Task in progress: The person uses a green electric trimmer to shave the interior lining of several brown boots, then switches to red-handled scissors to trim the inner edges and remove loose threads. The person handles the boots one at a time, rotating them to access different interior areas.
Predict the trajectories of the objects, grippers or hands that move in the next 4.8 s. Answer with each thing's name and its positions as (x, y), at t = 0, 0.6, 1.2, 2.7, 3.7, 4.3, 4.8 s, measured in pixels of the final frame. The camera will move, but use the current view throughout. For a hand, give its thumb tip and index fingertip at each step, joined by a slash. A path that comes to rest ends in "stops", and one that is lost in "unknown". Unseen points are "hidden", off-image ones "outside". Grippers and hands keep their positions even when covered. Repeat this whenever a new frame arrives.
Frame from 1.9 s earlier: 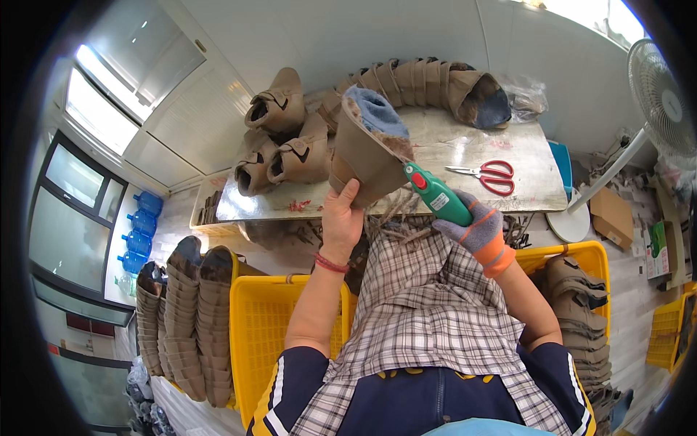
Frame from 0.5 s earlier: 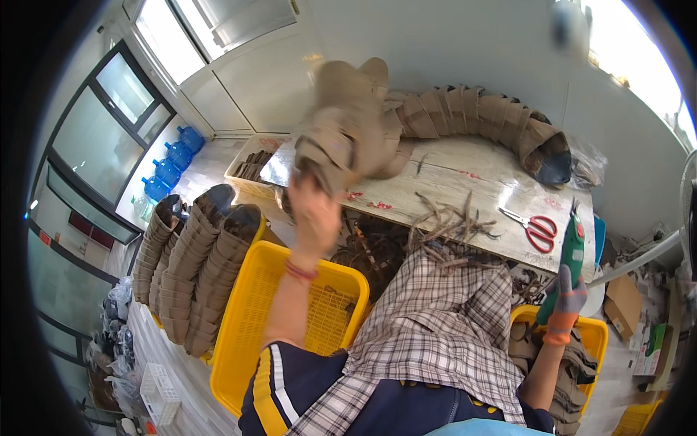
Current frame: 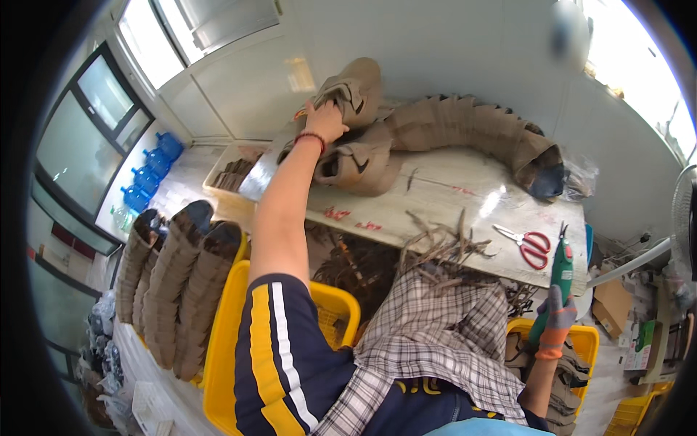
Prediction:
green electric trimmer: (561, 275) (556, 281) (559, 281) (535, 269) (527, 272) (508, 279) (495, 280)
brown boot upper: (348, 96) (366, 108) stops
brown boot upper: hidden (395, 130) (404, 139) (408, 212) (388, 163) (403, 194) (400, 200)
brown boot upper: hidden (407, 127) (418, 134) (452, 213) (537, 256) stops
brown boot upper: hidden (419, 125) (429, 131) (475, 199) (503, 214) stops
brown boot upper: hidden (431, 123) (442, 126) (500, 176) stops
brown boot upper: hidden (444, 122) (454, 123) (473, 146) stops
long stack of nested brown boot uppers: (477, 125) (477, 125) (503, 129) (542, 162) stops
left hand: (340, 126)/(332, 112) (404, 155)/(392, 146) (412, 138)/(405, 148) (399, 206)/(417, 192) (344, 143)/(358, 135) (362, 178)/(375, 173) (365, 175)/(386, 172)
right hand: (557, 287)/(554, 296) (554, 291)/(550, 300) (555, 292)/(552, 301) (522, 288)/(547, 268) (515, 294)/(544, 270) (500, 301)/(532, 272) (488, 304)/(520, 272)

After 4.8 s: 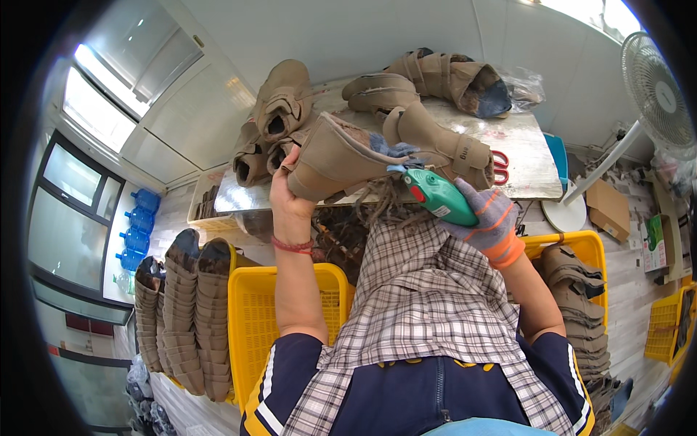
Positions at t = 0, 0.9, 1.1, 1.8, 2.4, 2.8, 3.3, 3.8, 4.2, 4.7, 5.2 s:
green electric trimmer: (439, 196) (419, 188) (420, 184) (435, 161) (540, 166) (559, 175) (533, 175) (465, 188) (472, 197) (460, 202) (441, 200)
brown boot upper: (338, 160) (333, 141) (336, 136) (365, 149) (325, 72) (342, 80) stops
brown boot upper: (455, 153) (455, 153) (455, 153) (455, 153) (455, 153) (455, 153) (361, 161) (327, 178) (339, 181) (346, 184) (349, 174)
brown boot upper: (412, 129) (412, 129) (412, 129) (412, 129) (412, 129) (412, 129) (375, 132) (356, 148) (374, 155) (384, 159) (383, 134)
left hand: (292, 147)/(310, 138) (321, 180)/(313, 147) (340, 186)/(333, 158) (378, 212)/(385, 191) (341, 94)/(328, 91) (484, 204)/(506, 186) (378, 181)/(361, 193) (288, 166)/(309, 157) (300, 166)/(321, 159) (315, 166)/(338, 160) (320, 174)/(336, 158)
right hand: (444, 223)/(459, 180) (418, 225)/(432, 177) (418, 221)/(433, 174) (431, 197)/(446, 163) (531, 187)/(534, 183) (554, 196)/(550, 198) (525, 197)/(528, 191) (468, 212)/(483, 173) (478, 219)/(491, 180) (466, 226)/(477, 187) (441, 228)/(456, 188)

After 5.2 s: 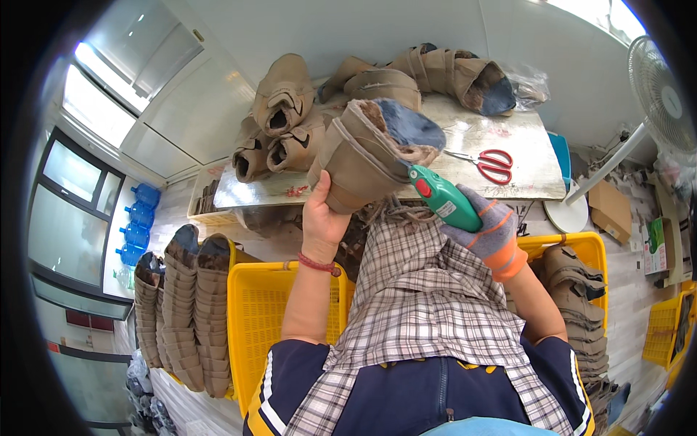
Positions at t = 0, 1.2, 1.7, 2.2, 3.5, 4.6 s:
green electric trimmer: (444, 199) (459, 168) (473, 153) (479, 198) (496, 189) (483, 186)
brown boot upper: (351, 172) (376, 162) (385, 176) (331, 174) (298, 44) (375, 134)
brown boot upper: (387, 133) (400, 97) (417, 116) (372, 150) (325, 29) (347, 64)
left hand: (321, 172)/(338, 155) (378, 226)/(390, 206) (385, 243)/(393, 222) (289, 161)/(311, 151) (306, 61)/(295, 66) (326, 120)/(345, 113)
right hand: (444, 228)/(460, 188) (454, 192)/(464, 178) (470, 172)/(472, 169) (477, 225)/(495, 188) (484, 217)/(503, 187) (481, 213)/(503, 175)

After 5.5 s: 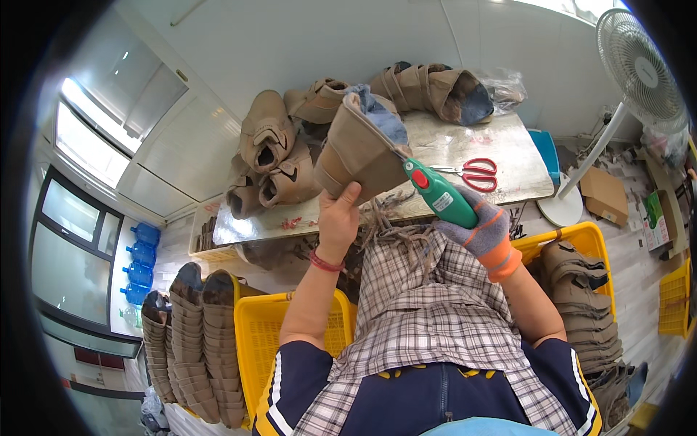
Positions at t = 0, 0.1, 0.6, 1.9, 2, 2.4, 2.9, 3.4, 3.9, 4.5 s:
green electric trimmer: (439, 195) (437, 189) (448, 178) (510, 176) (511, 176) (507, 183) (471, 195) (454, 216) (445, 214) (434, 199)
brown boot upper: (362, 147) (363, 147) (372, 148) (319, 67) (360, 65) stops
brown boot upper: (377, 129) (377, 129) (377, 129) (377, 129) (377, 129) (385, 134) (335, 189) (333, 202) (348, 202) (347, 191)
brown boot upper: (360, 109) (360, 109) (360, 109) (360, 109) (360, 109) (393, 109) (367, 164) (366, 173) (379, 170) (370, 148)
left hand: (353, 187)/(349, 161) (366, 198)/(364, 177) (372, 222)/(386, 208) (352, 130)/(353, 135) (381, 150)/(383, 156) (384, 139)/(383, 137) (301, 180)/(316, 169) (295, 201)/(307, 187) (313, 196)/(330, 183) (344, 215)/(337, 185)
right hand: (436, 227)/(453, 186) (434, 223)/(447, 184) (445, 203)/(455, 183) (511, 188)/(510, 201) (513, 189)/(512, 201) (508, 201)/(507, 204) (470, 220)/(484, 183) (458, 237)/(469, 202) (447, 239)/(461, 200) (431, 229)/(447, 189)

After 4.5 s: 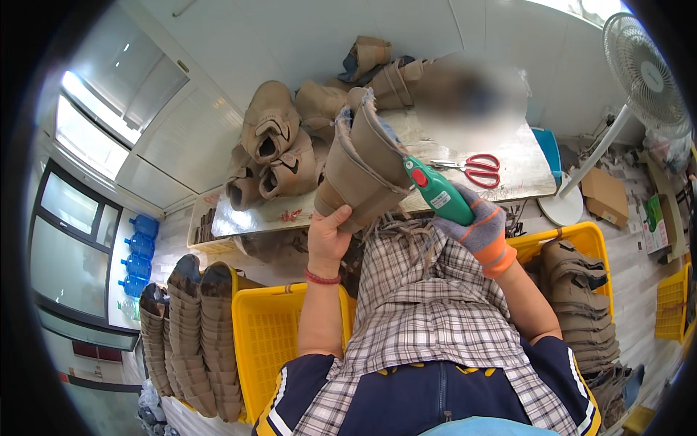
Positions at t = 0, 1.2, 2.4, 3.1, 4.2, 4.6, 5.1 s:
green electric trimmer: (438, 193) (445, 146) (489, 167) (483, 205) (458, 205) (452, 192) (459, 176)
brown boot upper: (351, 183) (363, 163) (266, 51) (373, 160) (382, 164) (382, 153) (385, 135)
brown boot upper: (376, 140) (385, 110) (284, 35) (330, 60) stops
left hand: (347, 206)/(340, 176) (371, 223)/(377, 212) (284, 50)/(281, 52) (327, 150)/(339, 141) (344, 165)/(358, 151) (379, 186)/(378, 161) (393, 206)/(398, 200)
right hand: (434, 223)/(452, 184) (444, 161)/(447, 161) (486, 189)/(492, 181) (480, 228)/(500, 193) (457, 233)/(473, 195) (447, 223)/(464, 186) (452, 206)/(465, 177)

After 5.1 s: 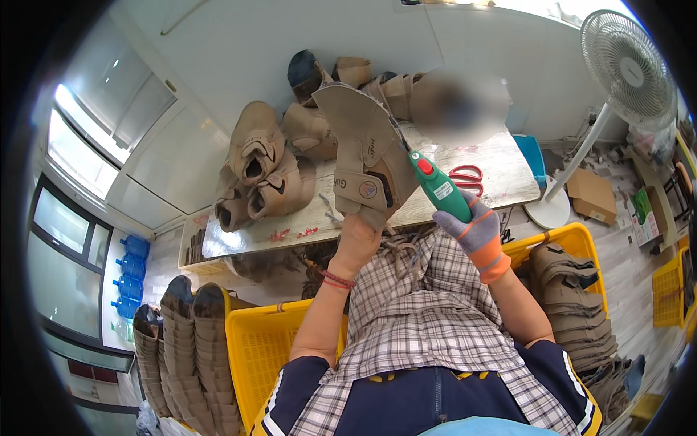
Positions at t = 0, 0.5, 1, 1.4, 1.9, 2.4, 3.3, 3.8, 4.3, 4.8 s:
green electric trimmer: (440, 189) (472, 181) (479, 202) (495, 203) (490, 205) (462, 200) (447, 219) (429, 215) (416, 203) (422, 184)
brown boot upper: (367, 153) (388, 171) (291, 84) (302, 101) (302, 101) (302, 101) (302, 101) (302, 101) (302, 101) hidden
two nested brown boot uppers: (387, 95) (387, 95) (387, 95) (368, 93) (393, 124) (346, 171) (352, 198) (351, 182) (335, 176) (340, 163)
left hand: (378, 222)/(383, 216) (390, 232)/(391, 217) (276, 90)/(271, 97) (358, 114)/(346, 114) (392, 149)/(388, 145) (296, 183)/(310, 172) (303, 199)/(319, 191) (302, 200)/(317, 184) (326, 221)/(318, 195) (353, 236)/(360, 227)
right hand: (435, 218)/(447, 190) (461, 184)/(465, 178) (476, 224)/(481, 212) (492, 219)/(495, 215) (486, 222)/(491, 214) (456, 226)/(472, 193) (452, 239)/(462, 204) (432, 241)/(445, 201) (414, 233)/(427, 196) (419, 211)/(431, 186)

